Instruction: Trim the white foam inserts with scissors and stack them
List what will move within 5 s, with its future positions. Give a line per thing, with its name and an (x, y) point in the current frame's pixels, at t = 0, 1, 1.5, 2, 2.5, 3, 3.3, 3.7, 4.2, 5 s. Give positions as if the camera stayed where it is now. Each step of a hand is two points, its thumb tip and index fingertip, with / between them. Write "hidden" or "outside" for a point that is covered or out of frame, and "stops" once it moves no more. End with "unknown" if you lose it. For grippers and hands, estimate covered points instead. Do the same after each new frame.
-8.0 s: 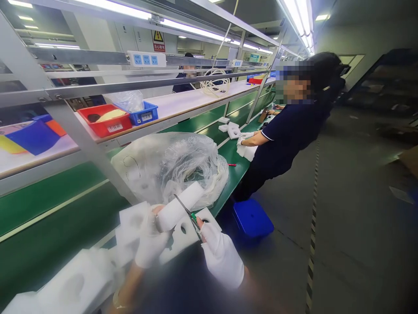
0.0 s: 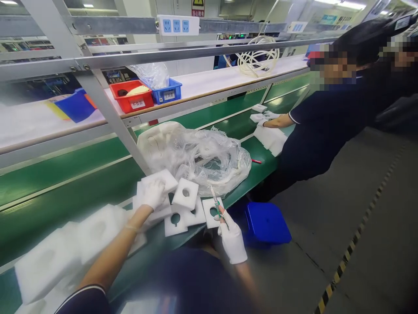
green-handled scissors: (218, 208) (201, 196) (224, 185) (172, 205) (157, 207) (154, 211) (150, 212) (150, 211) (178, 208) (213, 204)
white foam insert with round hole: (160, 184) (177, 222) (163, 194) (156, 203) (158, 196) (150, 196) (145, 196) (146, 199) (99, 226) (101, 228)
white foam insert with round hole: (185, 194) (185, 194) (185, 194) (185, 194) (185, 194) (185, 194) (185, 194) (185, 194) (185, 194) (188, 224)
left hand: (163, 195)/(164, 185) (158, 208)/(170, 204) (150, 206)/(148, 191) (138, 206)/(137, 199) (148, 210)/(139, 199) (141, 209)/(134, 200) (138, 209)/(130, 200) (136, 213)/(129, 203) (109, 227)/(94, 220) (170, 222)/(182, 205)
right hand: (222, 221)/(218, 208) (201, 219)/(197, 199) (209, 204)/(216, 188) (180, 223)/(174, 203) (170, 225)/(158, 207) (166, 227)/(155, 208) (162, 227)/(152, 210) (162, 226)/(151, 211) (186, 219)/(179, 207) (213, 218)/(216, 203)

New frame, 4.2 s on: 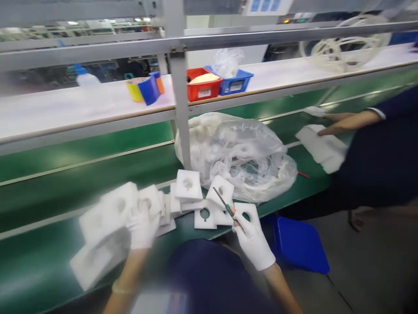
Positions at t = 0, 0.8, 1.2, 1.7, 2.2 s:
green-handled scissors: (228, 208) (274, 214) (241, 205) (228, 213) (223, 212)
white foam insert with round hole: (220, 192) (230, 224) (220, 221) (217, 201) (212, 200)
left hand: (158, 207)/(146, 198) (223, 221)/(231, 205) (226, 228)/(225, 207) (212, 216)/(211, 200) (206, 210)/(206, 195)
right hand: (237, 221)/(229, 206) (274, 230)/(279, 214) (244, 225)/(249, 208) (239, 237)/(231, 213) (236, 236)/(226, 211)

